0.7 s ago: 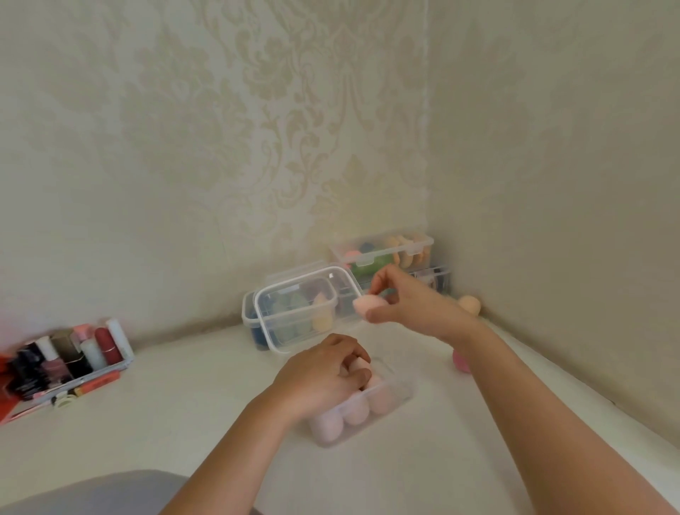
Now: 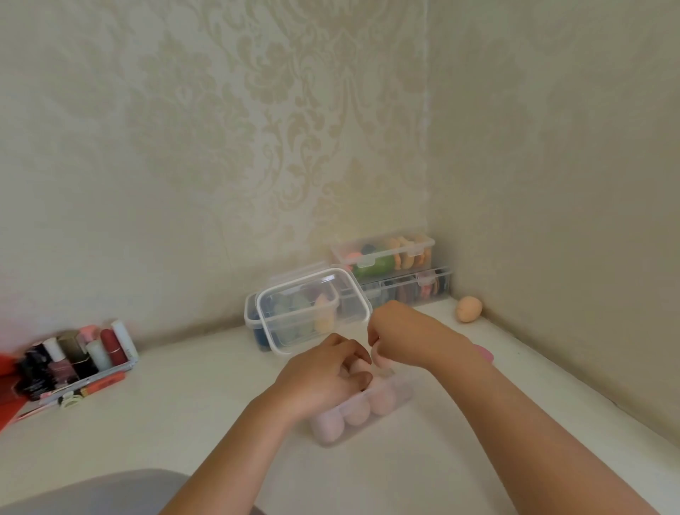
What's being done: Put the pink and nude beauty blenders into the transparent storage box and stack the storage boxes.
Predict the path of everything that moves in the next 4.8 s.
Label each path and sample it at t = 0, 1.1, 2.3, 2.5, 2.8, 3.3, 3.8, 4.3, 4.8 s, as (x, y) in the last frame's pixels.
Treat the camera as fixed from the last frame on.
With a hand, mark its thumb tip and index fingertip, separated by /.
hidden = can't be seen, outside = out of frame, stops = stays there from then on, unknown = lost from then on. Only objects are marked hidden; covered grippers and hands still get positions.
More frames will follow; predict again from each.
nude peach beauty blender: (469, 309) hidden (386, 341) (391, 355) (386, 361) (384, 368) (389, 358) stops
hot pink beauty blender: (482, 355) (482, 355) (482, 355) (482, 355) (482, 355) (482, 355) (467, 362) (409, 329) (400, 383)
left hand: (370, 372)/(373, 362) (375, 353)/(373, 357) (375, 354)/(373, 353) (375, 354)/(372, 354) (375, 356)/(375, 356) (373, 369)/(383, 363) (373, 364)/(392, 366) (386, 371)/(393, 363) (392, 375)/(389, 354)
right hand: (392, 343)/(391, 355) (467, 311)/(457, 301) (389, 331)/(379, 329) (390, 346)/(381, 347) (384, 368)/(382, 360) (387, 347)/(380, 346) (482, 370)/(460, 348) (404, 327)/(397, 312) (396, 358)/(403, 360)

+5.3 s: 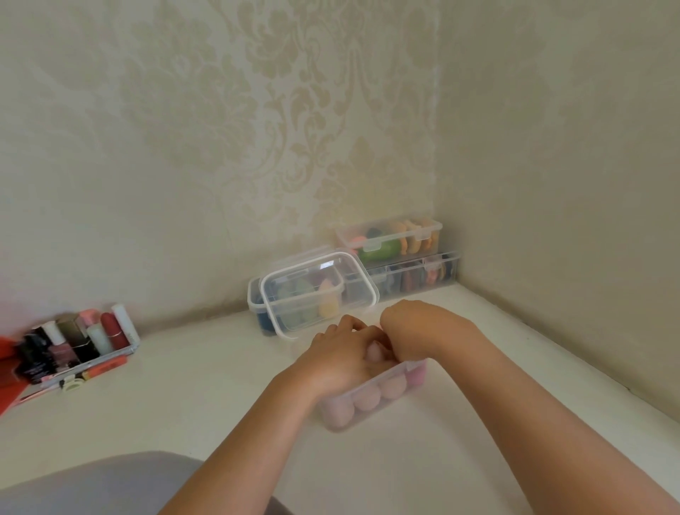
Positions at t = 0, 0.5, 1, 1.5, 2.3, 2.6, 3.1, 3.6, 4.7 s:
transparent storage box with hinged lid: (367, 380) (367, 380) (367, 380) (339, 370) (336, 366) (334, 360) (331, 354) (291, 257) (294, 257)
left hand: (398, 361)/(394, 345) (398, 363)/(404, 357) (365, 314)/(363, 290) (252, 291)/(276, 294) (354, 395)/(318, 323) (348, 397)/(315, 311) (336, 387)/(316, 308) (287, 301)/(270, 221) (292, 282)/(288, 242)
right hand: (397, 338)/(405, 346) (387, 317)/(404, 320) (399, 311)/(398, 321) (390, 306)/(377, 323) (375, 381)/(339, 310) (374, 367)/(341, 314) (369, 366)/(343, 308) (379, 341)/(379, 323) (365, 327)/(363, 308)

